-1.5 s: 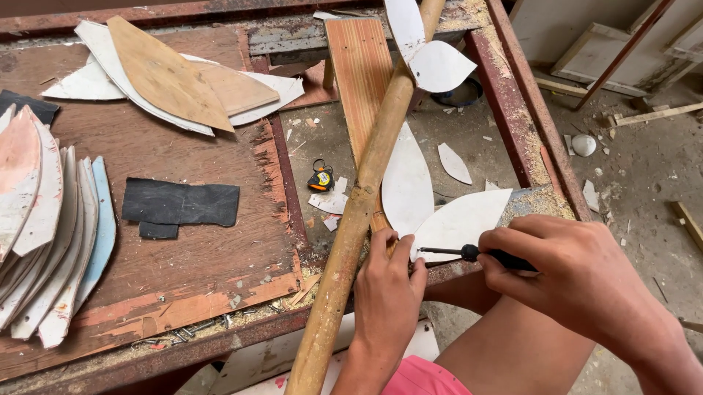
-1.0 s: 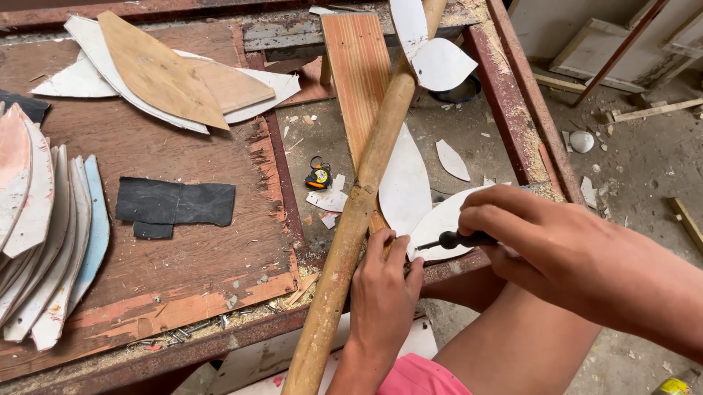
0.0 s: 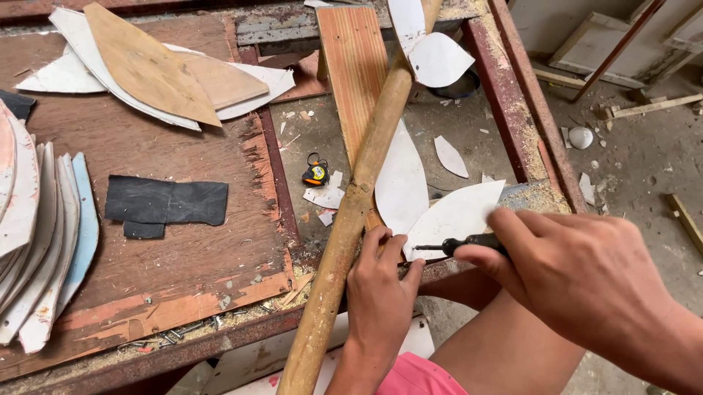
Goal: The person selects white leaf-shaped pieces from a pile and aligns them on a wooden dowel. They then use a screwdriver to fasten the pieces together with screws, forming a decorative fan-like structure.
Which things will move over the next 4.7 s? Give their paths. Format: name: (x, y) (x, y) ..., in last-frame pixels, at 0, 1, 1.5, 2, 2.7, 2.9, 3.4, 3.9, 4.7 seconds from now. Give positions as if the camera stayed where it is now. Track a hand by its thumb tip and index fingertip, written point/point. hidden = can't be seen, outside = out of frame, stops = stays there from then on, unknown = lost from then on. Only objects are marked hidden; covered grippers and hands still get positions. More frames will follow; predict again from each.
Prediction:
black-handled screwdriver: (464, 246) (464, 249) (463, 239) (456, 240) (466, 239) (529, 232) (480, 237) (455, 247) (440, 257)
right hand: (466, 258)/(513, 247) (468, 255)/(539, 268) (473, 248)/(505, 230) (511, 256)/(479, 222) (460, 260)/(465, 221) (548, 220)/(572, 215) (572, 224)/(542, 241) (522, 215)/(505, 248) (499, 266)/(490, 289)

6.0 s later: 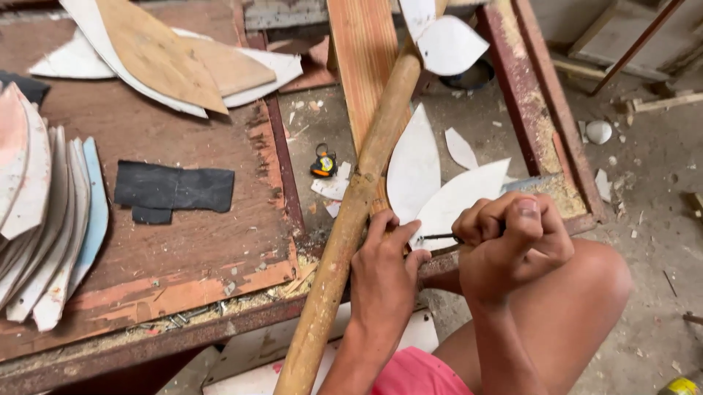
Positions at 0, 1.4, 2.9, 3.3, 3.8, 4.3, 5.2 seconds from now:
black-handled screwdriver: (459, 235) (460, 246) (475, 223) (471, 229) (475, 226) (475, 223) (467, 225)
right hand: (524, 201)/(503, 238) (532, 218)/(514, 256) (453, 229)/(479, 191) (498, 233)/(499, 211) (480, 215)/(564, 250) (497, 231)/(505, 201) (494, 214)/(504, 208)

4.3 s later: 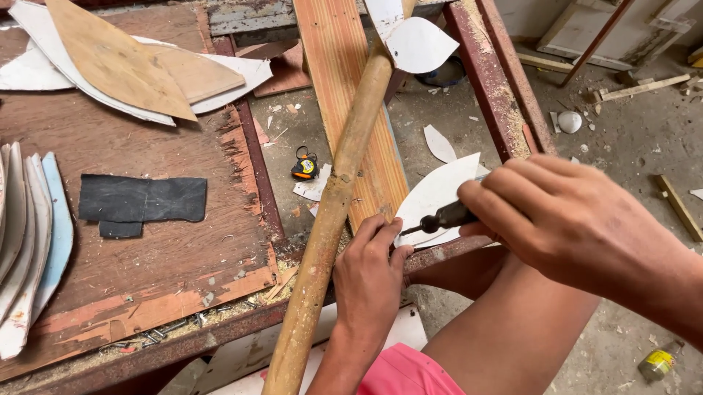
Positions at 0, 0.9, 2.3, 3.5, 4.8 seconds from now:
right hand: (467, 225)/(472, 195) (463, 208)/(472, 201) (465, 237)/(454, 189) (461, 213)/(544, 246) (512, 216)/(472, 192)

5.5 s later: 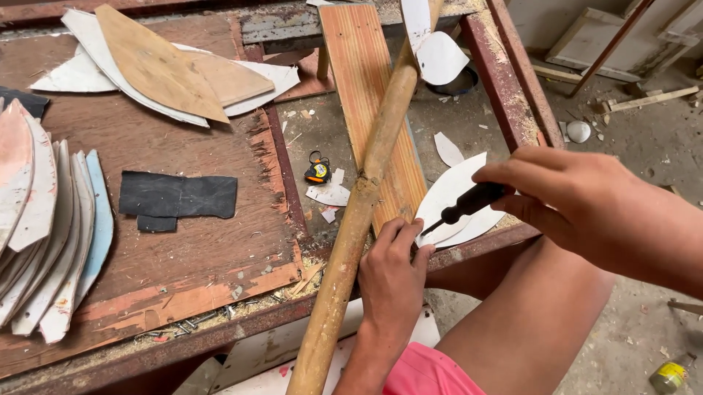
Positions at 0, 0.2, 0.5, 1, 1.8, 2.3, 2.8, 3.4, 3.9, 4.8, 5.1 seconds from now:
black-handled screwdriver: (467, 204) (469, 204) (473, 222) (474, 225) (472, 220) (470, 219) (466, 221) (473, 225) (476, 224) (469, 218) (472, 217)
long wooden dowel with white leaves attached: (367, 191) (367, 191) (367, 191) (367, 191) (367, 191) (367, 191) (367, 191) (367, 191) (367, 191) (361, 181) (310, 150)
left hand: (429, 250)/(420, 224) (429, 249)/(419, 222) (429, 249)/(419, 224) (427, 249)/(418, 223) (426, 250)/(417, 223) (428, 250)/(416, 221) (427, 249)/(418, 222) (429, 249)/(418, 222) (429, 248)/(418, 221) (298, 363)/(255, 312) (254, 342)/(236, 302)
right hand: (507, 205)/(478, 176) (494, 209)/(518, 186) (485, 204)/(549, 234) (501, 230)/(518, 211) (528, 210)/(523, 204) (515, 238)/(484, 203) (475, 208)/(539, 229) (482, 207)/(542, 232) (497, 223)/(539, 214) (464, 209)/(488, 203) (460, 206)/(484, 207)

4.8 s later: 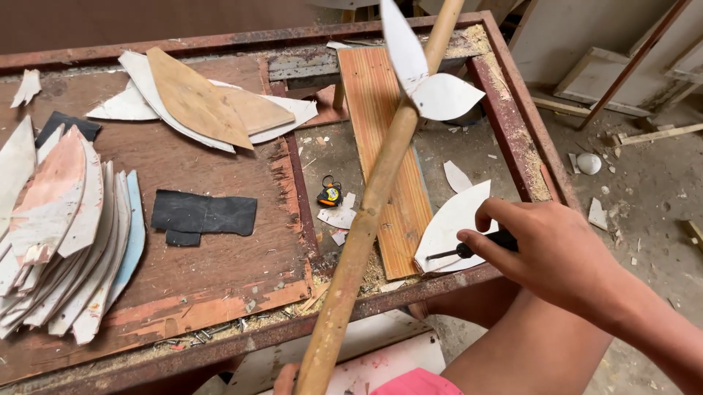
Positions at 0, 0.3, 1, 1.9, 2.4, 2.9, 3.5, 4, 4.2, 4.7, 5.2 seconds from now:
black-handled screwdriver: (470, 248) (472, 247) (479, 239) (473, 254) (559, 221) (521, 210) (510, 211) (495, 204) (488, 203) (489, 208) (501, 211)
long wooden dowel with white leaves attached: (371, 208) (326, 180) (333, 133) (316, 184) stops
left hand: (303, 385)/(265, 332) (264, 359)/(249, 320) (241, 275)/(222, 241) (439, 274)/(415, 253) (451, 276)/(419, 230) (457, 264)/(417, 230) (451, 276)/(420, 230) (451, 266)/(416, 225) (452, 262)/(416, 226) (448, 274)/(417, 229) (409, 278)/(414, 236)
right hand: (465, 239)/(488, 235) (461, 237)/(484, 238) (451, 230)/(479, 234) (483, 263)/(467, 241) (613, 172)/(564, 197) (494, 204)/(520, 230) (477, 202)/(501, 219) (466, 199)/(488, 213) (460, 198)/(481, 214) (466, 202)/(475, 215) (473, 203)/(487, 216)

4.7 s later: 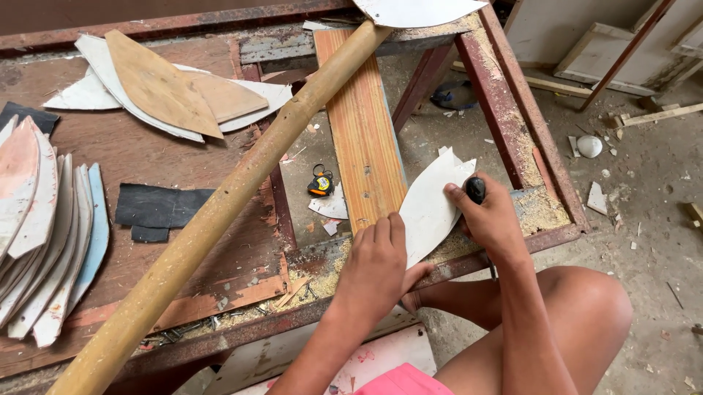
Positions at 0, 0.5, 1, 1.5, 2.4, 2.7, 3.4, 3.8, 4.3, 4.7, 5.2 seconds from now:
black-handled screwdriver: (476, 193) (487, 195) (472, 195) (470, 194) (464, 192) (463, 190) (526, 251) (502, 249) (463, 280) (439, 299) (421, 311)
pair of white leaf-shaped pieces: (432, 207) (430, 206) (422, 201) (422, 199) (425, 202) (425, 202) (433, 201) (424, 196) (422, 197) (422, 197) (419, 206)
left hand: (430, 263)/(397, 216) (389, 268)/(394, 224) (388, 269)/(393, 234) (396, 206)/(388, 237) (393, 204)/(396, 221) (395, 203)/(396, 224) (406, 217)/(396, 233) (394, 217)/(394, 231) (396, 214)/(397, 224) stops
right hand: (451, 186)/(461, 201) (458, 188)/(472, 201) (446, 188)/(456, 191) (443, 184)/(452, 188) (441, 182)/(449, 191) (440, 181)/(450, 191) (582, 223)/(549, 226) (551, 232)/(528, 240) (474, 283)/(481, 296) (447, 310)/(452, 319) (436, 319)/(446, 331)

